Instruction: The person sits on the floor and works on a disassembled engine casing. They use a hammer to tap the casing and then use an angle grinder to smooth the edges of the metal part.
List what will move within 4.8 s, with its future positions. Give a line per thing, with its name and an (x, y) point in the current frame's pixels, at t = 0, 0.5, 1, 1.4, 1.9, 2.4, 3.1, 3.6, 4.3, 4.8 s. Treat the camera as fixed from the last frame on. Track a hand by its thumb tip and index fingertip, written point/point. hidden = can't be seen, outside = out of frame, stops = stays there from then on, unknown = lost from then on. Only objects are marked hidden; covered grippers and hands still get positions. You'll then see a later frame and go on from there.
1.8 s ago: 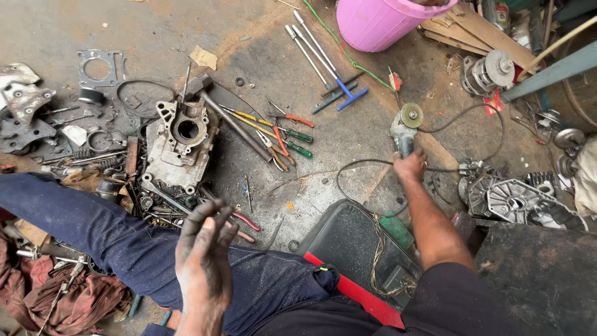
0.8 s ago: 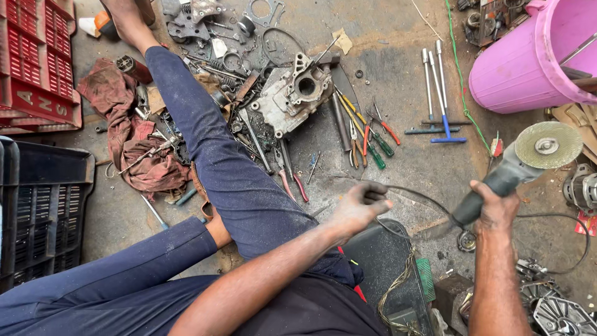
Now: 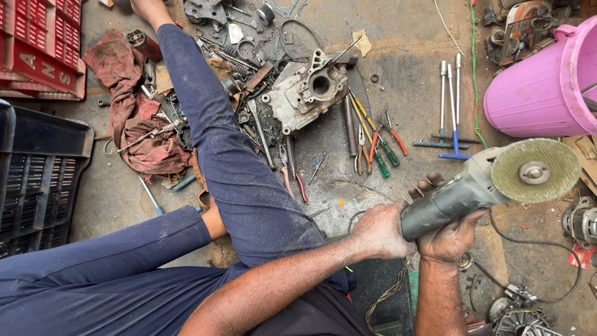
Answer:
angle grinder: (480, 187) (479, 193) (462, 176) (402, 129) (365, 111) (361, 98) (358, 97) stops
left hand: (407, 249)/(403, 215) (404, 250)/(400, 220) (409, 246)/(402, 218) (330, 147)/(317, 134) (304, 133)/(284, 77) (297, 129)/(288, 73) stops
right hand: (491, 216)/(455, 174) (497, 218)/(444, 189) (492, 196)/(438, 186) (426, 140)/(408, 138) (372, 143)/(381, 134) (367, 129)/(381, 117) (365, 128)/(381, 113) stops

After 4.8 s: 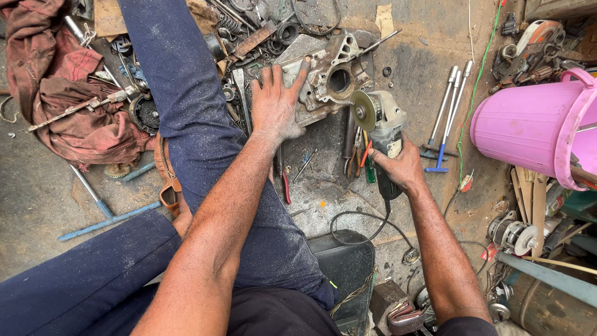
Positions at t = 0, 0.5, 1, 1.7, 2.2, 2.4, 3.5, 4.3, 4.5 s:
angle grinder: (386, 133) (385, 132) (385, 133) (387, 131) (388, 130) (388, 129) (376, 153) (383, 123) (384, 114)
silver engine casing: (322, 83) (322, 83) (322, 84) (323, 83) (324, 82) (323, 82) (324, 80) (302, 59) (302, 54)
left hand: (296, 136)/(305, 61) (296, 139)/(304, 62) (296, 138)/(305, 62) (300, 139)/(305, 64) (298, 138)/(304, 63) (298, 138)/(304, 62) (300, 137)/(304, 60) (295, 118)/(280, 46) (295, 115)/(280, 43)
right hand: (369, 154)/(383, 137) (369, 153)/(384, 137) (369, 152)/(383, 138) (372, 151)/(384, 138) (373, 150)/(386, 136) (373, 150)/(388, 135) (364, 170)/(382, 153) (365, 141)/(390, 120) (367, 136)/(392, 115)

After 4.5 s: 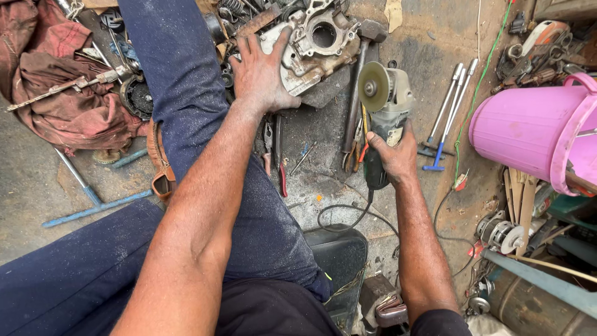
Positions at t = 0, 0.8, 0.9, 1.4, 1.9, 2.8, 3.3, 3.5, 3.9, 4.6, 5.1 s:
angle grinder: (386, 116) (380, 90) (379, 90) (378, 88) (377, 89) (377, 83) (377, 84) (377, 83) (377, 89) stops
right hand: (368, 137)/(394, 117) (364, 111)/(387, 91) (363, 111)/(388, 90) (360, 110)/(383, 89) (359, 112)/(378, 92) (358, 108)/(376, 91) (358, 109)/(376, 91) (358, 108)/(376, 90) (358, 112)/(377, 94) stops

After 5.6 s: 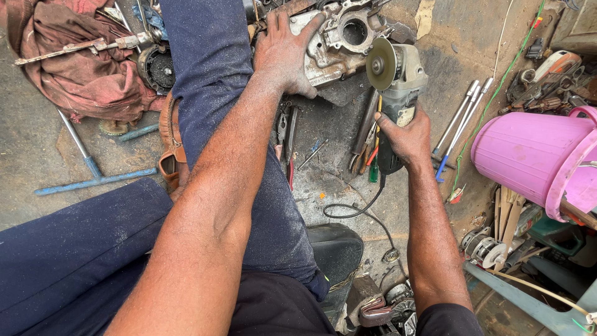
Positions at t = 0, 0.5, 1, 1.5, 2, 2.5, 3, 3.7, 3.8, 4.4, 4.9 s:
angle grinder: (399, 95) (400, 94) (398, 118) (397, 111) (402, 97) (402, 95) (403, 95) (404, 93) stops
right hand: (377, 117)/(394, 102) (378, 116)/(397, 101) (377, 134)/(391, 126) (376, 128)/(390, 120) (379, 116)/(397, 103) (379, 116)/(399, 101) (382, 115)/(401, 100) stops

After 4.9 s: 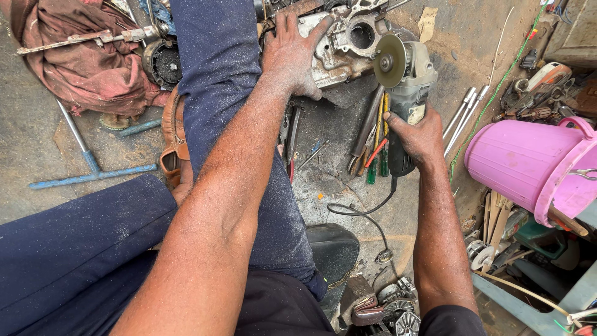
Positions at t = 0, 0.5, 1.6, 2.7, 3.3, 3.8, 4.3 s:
angle grinder: (408, 93) (409, 91) (410, 89) (405, 98) (401, 95) (408, 97) (406, 111)
right hand: (387, 118)/(403, 105) (390, 116)/(405, 105) (390, 114)/(403, 104) (385, 122)/(403, 106) (380, 116)/(393, 107) (385, 118)/(397, 111) (385, 128)/(395, 117)

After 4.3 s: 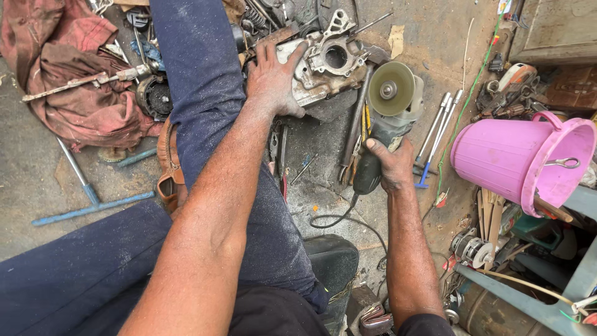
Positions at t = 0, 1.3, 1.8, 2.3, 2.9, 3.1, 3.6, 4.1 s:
angle grinder: (387, 124) (382, 127) (374, 130) (376, 124) (374, 120) stops
left hand: (300, 123)/(302, 44) (348, 193)/(338, 163) (327, 111)/(303, 59) (297, 122)/(297, 45) stops
right hand: (369, 141)/(377, 130) (408, 140)/(374, 129) (366, 140)/(371, 135) (360, 132)/(373, 124) (357, 132)/(373, 122) stops

